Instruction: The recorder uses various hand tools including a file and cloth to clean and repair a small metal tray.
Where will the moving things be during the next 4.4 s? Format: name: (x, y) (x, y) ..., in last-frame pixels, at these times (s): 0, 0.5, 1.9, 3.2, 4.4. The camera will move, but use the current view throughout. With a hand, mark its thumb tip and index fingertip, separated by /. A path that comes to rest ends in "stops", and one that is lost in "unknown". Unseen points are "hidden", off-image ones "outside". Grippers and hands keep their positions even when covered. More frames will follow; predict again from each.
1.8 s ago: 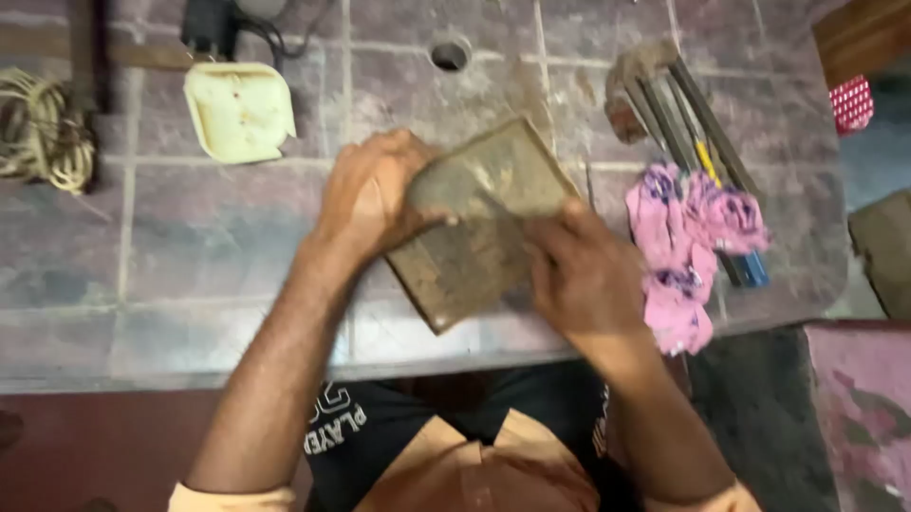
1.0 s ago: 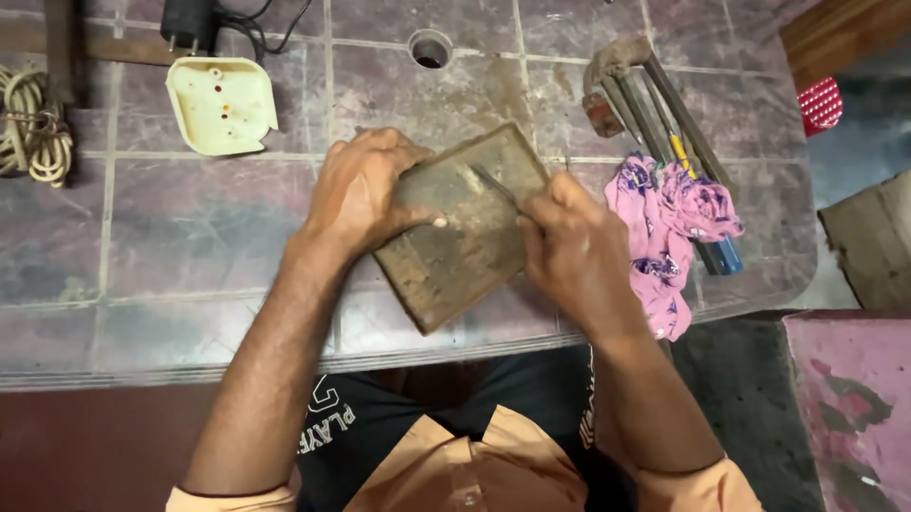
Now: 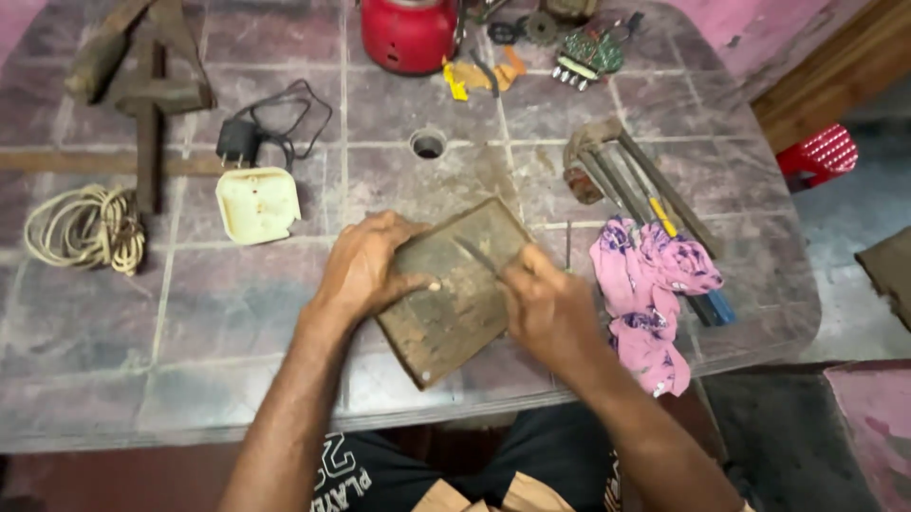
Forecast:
black-handled screwdriver: (492, 270) (539, 281) (547, 285) (528, 277) (523, 250)
left hand: (431, 290)/(431, 229) (430, 290)/(433, 227) (519, 360)/(466, 300) (525, 322)/(483, 269) (527, 326)/(484, 274)
right hand: (505, 284)/(504, 278) (546, 292)/(544, 285) (566, 300)/(556, 291) (543, 284)/(539, 280) (532, 262)/(532, 259)

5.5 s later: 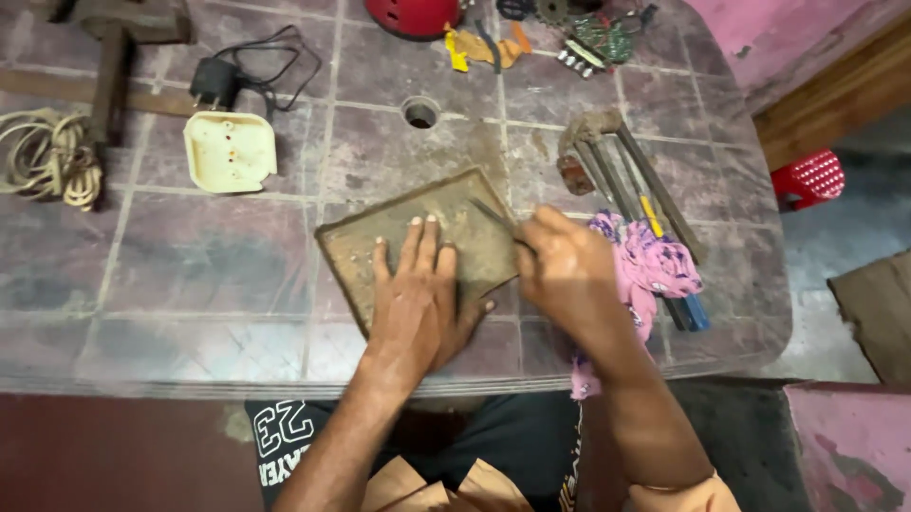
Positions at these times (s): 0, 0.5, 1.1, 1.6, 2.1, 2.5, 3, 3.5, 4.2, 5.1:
rusty metal tray: (420, 253) (413, 255) (414, 248) (421, 247) (414, 249) (429, 243) (436, 199) (459, 161) (458, 158) (456, 172)
black-handled screwdriver: (510, 228) (482, 231) (499, 236) (464, 227) (494, 211) (555, 209) (532, 156) (565, 137) (606, 154) (582, 168)
left hand: (487, 300)/(445, 242) (489, 305)/(451, 245) (481, 300)/(439, 226) (388, 273)/(338, 199) (393, 271)/(337, 201) (332, 245)/(280, 204) (356, 223)/(338, 191) (340, 172)/(359, 148) (357, 141)/(357, 126) (353, 178)/(366, 153)
right hand: (521, 245)/(521, 233) (491, 248)/(492, 241) (503, 251)/(498, 230) (479, 237)/(473, 230) (498, 231)/(497, 213) (545, 235)/(555, 196) (518, 171)/(523, 162) (547, 170)/(549, 155) (564, 155)/(570, 146) (553, 152)/(550, 148)

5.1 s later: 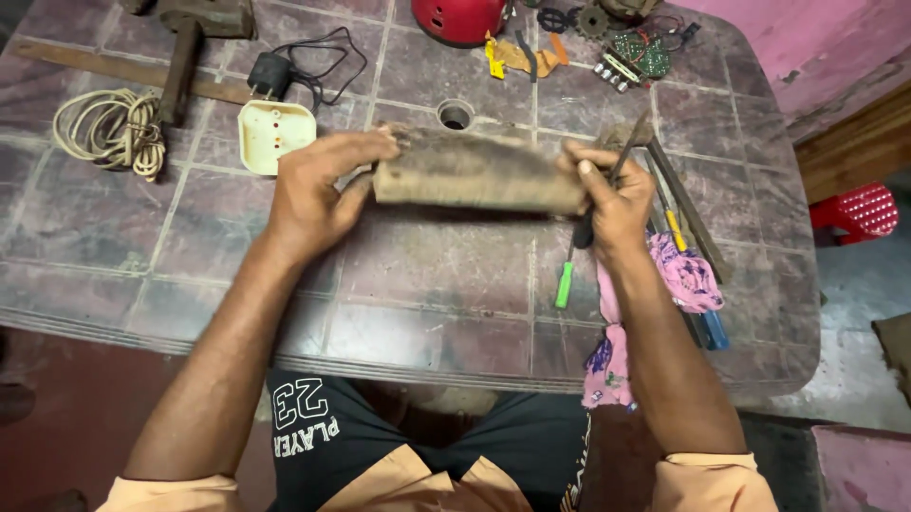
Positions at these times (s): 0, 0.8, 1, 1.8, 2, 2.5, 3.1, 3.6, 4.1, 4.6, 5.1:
rusty metal tray: (481, 174) (441, 113) (427, 106) (376, 110) (410, 113) (433, 127) (424, 128) (416, 131) (418, 136) (408, 129) (411, 125)
black-handled screwdriver: (612, 178) (590, 193) stops
pink patterned cloth: (675, 282) (675, 282) (675, 282) (410, 141) (415, 129) (343, 110) (396, 208) (469, 117) (396, 104) (484, 77) (484, 122)
left hand: (378, 173)/(392, 149) (362, 105)/(359, 101) (347, 94)/(349, 88) (339, 101)/(364, 108) (333, 95)/(357, 96) (332, 101)/(362, 89) (322, 97)/(351, 100) (321, 99)/(348, 111) (319, 101)/(349, 110) (337, 101)/(347, 97) (333, 99)/(346, 94)
right hand: (583, 160)/(580, 155) (603, 207)/(616, 170) (629, 296)/(682, 243) (398, 53)/(437, 48) (398, 98)/(444, 49) (360, 142)/(359, 45) (413, 218)/(386, 186) (478, 140)/(484, 84) (383, 143)/(353, 112) (510, 94)/(491, 60) (489, 146)/(499, 130)

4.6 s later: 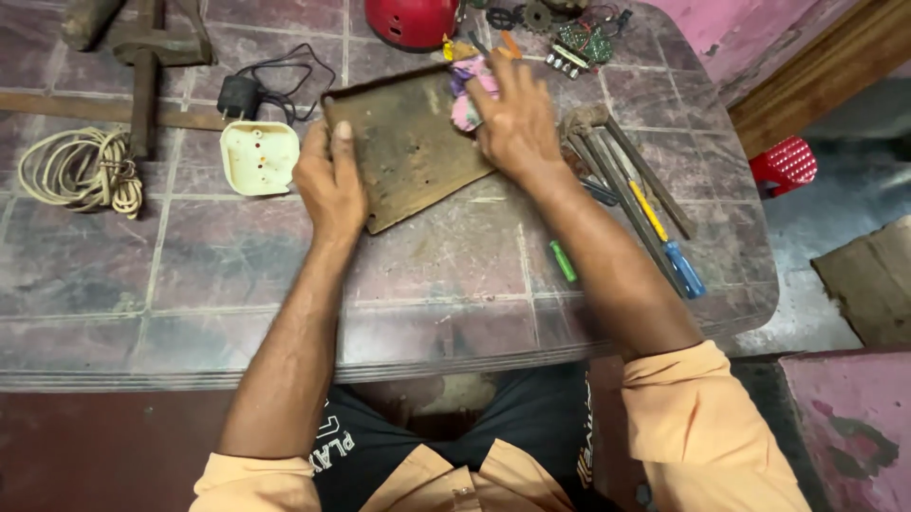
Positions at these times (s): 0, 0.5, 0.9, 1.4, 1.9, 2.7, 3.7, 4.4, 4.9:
rusty metal tray: (410, 145) (417, 141) (421, 136) (411, 129) (407, 124) (379, 98) (393, 116) (381, 114) (359, 98)
pink patterned cloth: (470, 92) (473, 133) (469, 152) (372, 107) (383, 219) (551, 112) (494, 72) (458, 121) (403, 147)
left hand: (343, 125)/(347, 121) (344, 123)/(351, 118) (345, 120)/(351, 117) (331, 127)/(343, 110) (319, 127)/(320, 106) (293, 147)/(276, 105) (329, 121)/(312, 111) (306, 129)/(300, 108) (286, 135)/(264, 117)
right hand: (493, 106)/(473, 77) (479, 155)/(484, 140) (485, 170)/(476, 149) (397, 142)/(380, 82) (406, 216)/(377, 207) (571, 117)/(570, 72) (517, 92)/(503, 61) (465, 140)/(467, 115) (428, 161)/(416, 139)

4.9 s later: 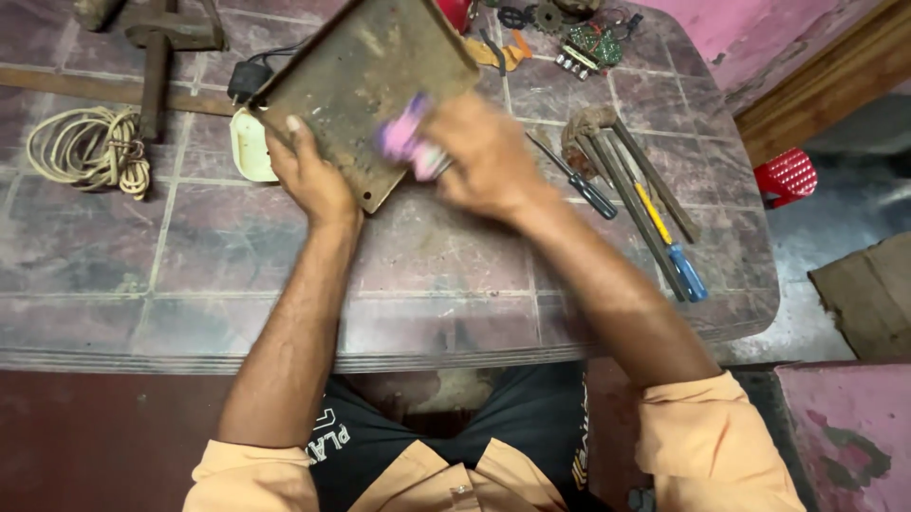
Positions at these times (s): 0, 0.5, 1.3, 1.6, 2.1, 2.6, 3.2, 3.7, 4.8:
rusty metal tray: (367, 88) (361, 93) (367, 105) (371, 125) (384, 83) (494, 109) (469, 107) (460, 105) (357, 107)
pink patterned cloth: (410, 139) (433, 104) (422, 45) (364, 75) (493, 89) (565, 124) (616, 70) (470, 80) (644, 129)
left hand: (291, 121)/(270, 102) (277, 118)/(287, 98) (267, 131)/(298, 112) (284, 128)/(307, 111) (340, 124)/(310, 99) (456, 194)/(427, 131) (407, 147)/(414, 145) (380, 138)/(397, 163) (328, 113)/(331, 105)
right hand: (434, 155)/(423, 131) (473, 133)/(431, 110) (456, 70)/(428, 47) (366, 105)/(326, 76) (513, 69)/(512, 44) (543, 100)/(543, 58) (629, 71)/(632, 52) (392, 122)/(385, 99) (699, 110)/(704, 70)

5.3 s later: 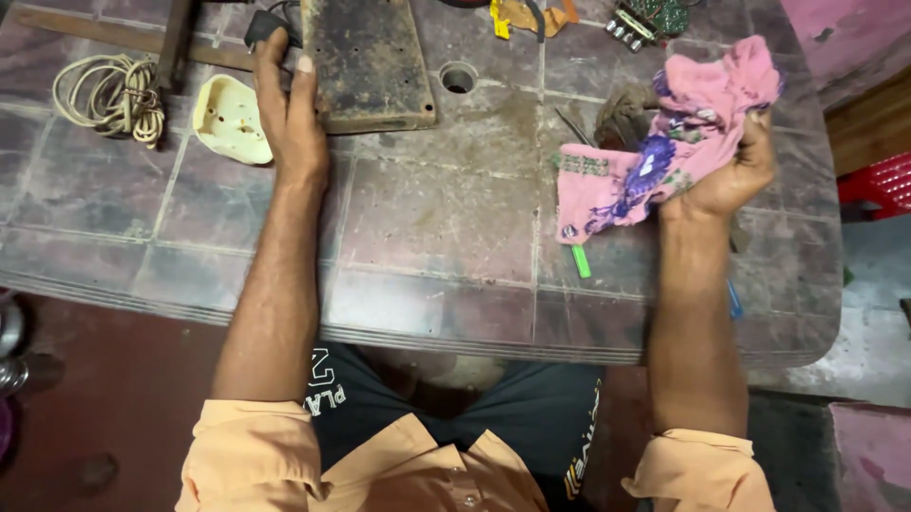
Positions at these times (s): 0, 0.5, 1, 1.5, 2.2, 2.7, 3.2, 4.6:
pink patterned cloth: (676, 139) (663, 134) (514, 125) (281, 160) (266, 162) (399, 247) (366, 299) (419, 138)
cream plastic socket box: (233, 119) (212, 96) stops
left hand: (305, 67)/(280, 30) (570, 258)/(529, 145) (514, 146)/(507, 115) (288, 184)/(281, 138) (256, 210)/(268, 151) (142, 235)/(157, 177) (208, 227)/(213, 178) (171, 211)/(103, 180)
right hand: (743, 118)/(746, 68) (719, 118)/(704, 83) (559, 176)/(535, 118) (641, 121)/(647, 113) (281, 219)/(263, 148) (442, 265)/(411, 268) (412, 336)/(370, 331) (447, 173)/(427, 156)

